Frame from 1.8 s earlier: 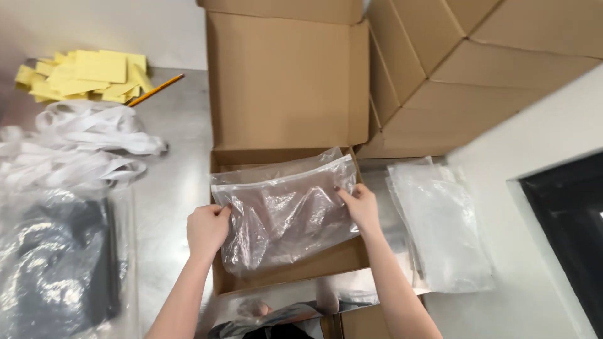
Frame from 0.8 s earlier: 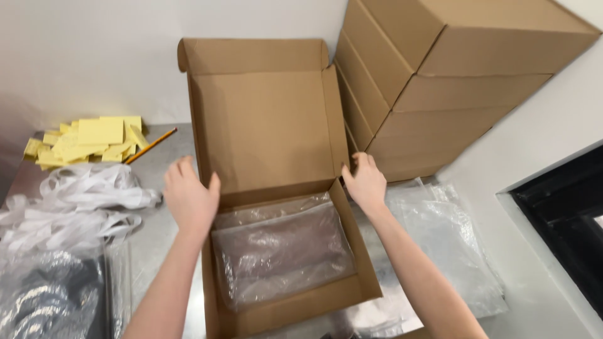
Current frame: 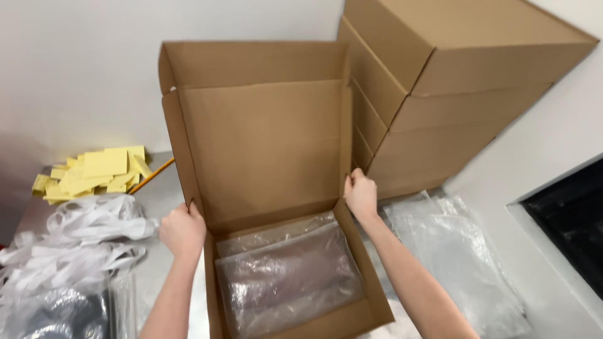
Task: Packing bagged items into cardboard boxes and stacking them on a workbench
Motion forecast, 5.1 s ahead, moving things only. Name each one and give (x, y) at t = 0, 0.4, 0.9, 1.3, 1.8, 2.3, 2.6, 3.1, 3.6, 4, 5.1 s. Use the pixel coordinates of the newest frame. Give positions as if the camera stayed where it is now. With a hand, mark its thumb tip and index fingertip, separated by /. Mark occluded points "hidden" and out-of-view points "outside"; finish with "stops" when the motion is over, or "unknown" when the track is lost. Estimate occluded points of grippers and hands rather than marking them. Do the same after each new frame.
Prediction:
brown cardboard mailer box: (278, 221) (286, 245) (308, 295) (296, 300) (294, 286) (304, 302) (296, 286) (298, 259) (294, 262) (293, 259) (295, 293)
left hand: (191, 207)/(191, 214) (208, 257)/(207, 257) outside/(178, 333) outside outside outside/(189, 335) (149, 314)/(157, 335) (161, 268)/(165, 245) (156, 262)/(166, 236) (195, 296)/(155, 253) (281, 334)/(259, 305)
right hand: (350, 178)/(352, 181) (353, 210)/(354, 213) (419, 292)/(422, 262) outside/(405, 307) outside/(385, 314) (441, 292)/(417, 275) (432, 248)/(407, 232) (416, 214)/(400, 202) (431, 201)/(392, 197) (399, 240)/(416, 195) (294, 325)/(299, 292)

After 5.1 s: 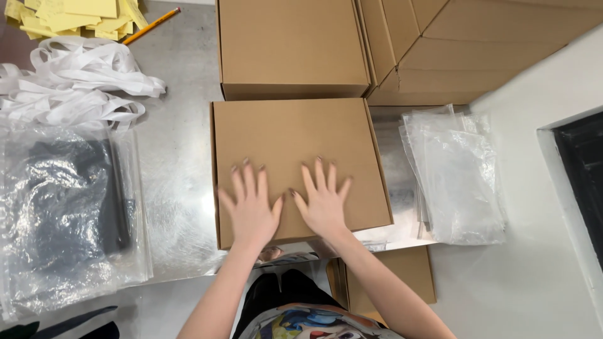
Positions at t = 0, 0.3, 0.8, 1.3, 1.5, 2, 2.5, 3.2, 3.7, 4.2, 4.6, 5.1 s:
brown cardboard mailer box: (298, 169) (297, 165) (296, 164) (298, 190) (301, 198) (293, 74) (292, 44) (293, 19) (294, 16) (293, 23) stops
left hand: (281, 197)/(263, 169) (268, 137)/(251, 115) (233, 202)/(202, 189) (221, 234)/(211, 208) (204, 241)/(194, 209) (183, 102)/(170, 73) (205, 54)/(189, 51) (272, 90)/(259, 48) (278, 84)/(264, 43) (423, 18)/outside outside outside
right hand: (294, 193)/(303, 166) (301, 137)/(314, 115) (362, 184)/(391, 169) (392, 217)/(387, 204) (418, 224)/(414, 203) (410, 112)/(410, 92) (375, 77)/(394, 76) (314, 80)/(339, 49) (317, 73)/(340, 40) (447, 80)/(445, 53) outside outside

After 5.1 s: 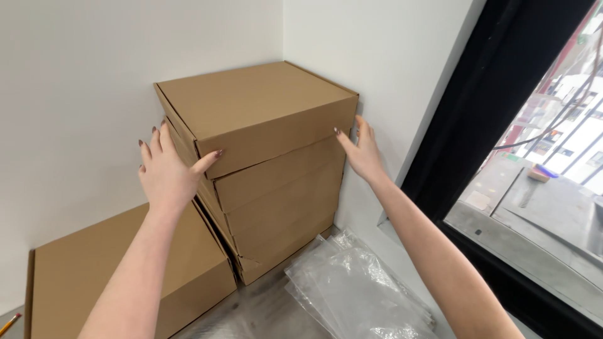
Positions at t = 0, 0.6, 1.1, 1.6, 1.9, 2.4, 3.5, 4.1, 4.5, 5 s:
brown cardboard mailer box: (256, 111) (253, 108) (238, 118) (242, 133) (243, 155) outside outside outside outside outside
left hand: (218, 152)/(163, 125) (206, 138)/(164, 115) (152, 133)/(125, 124) (126, 160)/(107, 144) (108, 244)/(84, 196) outside outside outside outside outside
right hand: (336, 134)/(356, 118) (350, 90)/(359, 102) (327, 94)/(335, 104) (333, 116)/(336, 113) (356, 159)/(352, 152) outside outside outside outside outside

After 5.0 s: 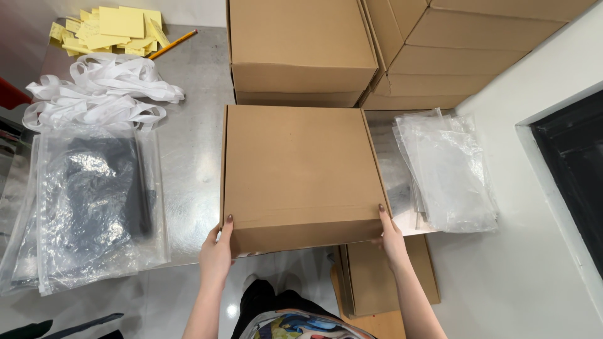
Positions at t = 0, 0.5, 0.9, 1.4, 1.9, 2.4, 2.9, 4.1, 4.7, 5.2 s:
brown cardboard mailer box: (301, 171) (302, 172) (309, 135) (306, 130) (306, 127) (294, 127) stops
clear bag with dark gray garment: (99, 200) (99, 200) (99, 200) (99, 200) (99, 200) (99, 200) (84, 204) (85, 211) (99, 206) (115, 234)
left hand: (229, 217)/(220, 224) (231, 218)/(224, 258) (223, 70)/(150, 24) (209, 57)/(206, 68) (238, 59)/(212, 37) (103, 239)/(96, 231) (84, 264)/(100, 282) (43, 275)/(36, 276) (70, 264)/(85, 271) (93, 305)/(92, 302)
right hand: (381, 208)/(376, 213) (405, 209)/(391, 221) (447, 101)/(490, 69) (414, 81)/(414, 96) (378, 70)/(401, 48) (265, 112)/(263, 89) (103, 170)/(131, 159) (121, 174)/(135, 172) (122, 167)/(139, 164) (103, 181)/(109, 154)

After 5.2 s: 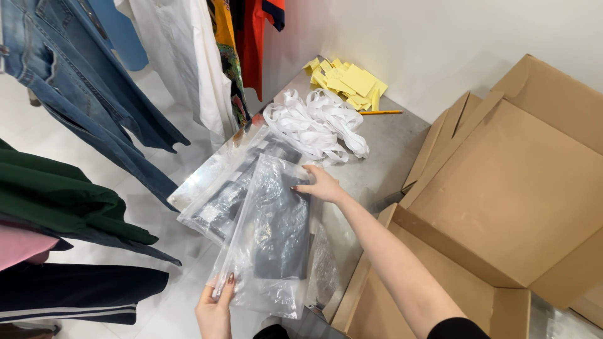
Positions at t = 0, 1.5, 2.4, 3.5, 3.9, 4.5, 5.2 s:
brown cardboard mailer box: (462, 250) (462, 250) (462, 250) (480, 241) (464, 285) (480, 308) (480, 307)
clear bag with dark gray garment: (273, 231) (445, 305) (440, 309) (455, 280) (455, 280) hidden hidden
left hand: (233, 277)/(227, 271) (410, 258)/(398, 254) (417, 288)/(410, 258) (443, 174)/(437, 171) (406, 212)/(406, 187) (371, 310)/(414, 301) (382, 312)/(407, 295)
right hand: (294, 187)/(303, 167) (504, 328)/(507, 338) (467, 324)/(478, 313) (592, 277)/(571, 288) (565, 313)/(576, 308) outside outside

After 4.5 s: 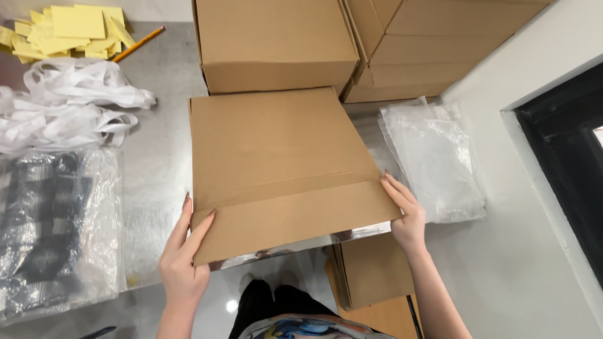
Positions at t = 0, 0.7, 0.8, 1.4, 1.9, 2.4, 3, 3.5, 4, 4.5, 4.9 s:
brown cardboard mailer box: (281, 169) (278, 169) (285, 178) (289, 125) (283, 107) (278, 114) (273, 107) (295, 126) (280, 175) (279, 171) (277, 176)
left hand: (189, 252)/(211, 216) (186, 250)/(203, 216) (162, 240)/(186, 195) (120, 86)/(136, 118) (125, 60)/(133, 94) (147, 64)/(144, 35) (279, 67)/(270, 35) (215, 90)/(192, 82) (221, 221)/(196, 203) (267, 179)/(256, 155) (233, 203)/(209, 178)
right hand: (403, 218)/(382, 182) (401, 211)/(378, 186) (427, 185)/(397, 169) (447, 77)/(407, 76) (454, 53)/(418, 71) (430, 64)/(400, 51) (302, 78)/(297, 47) (378, 91)/(387, 74) (367, 209)/(384, 181) (274, 186)/(279, 160) (331, 192)/(351, 166)

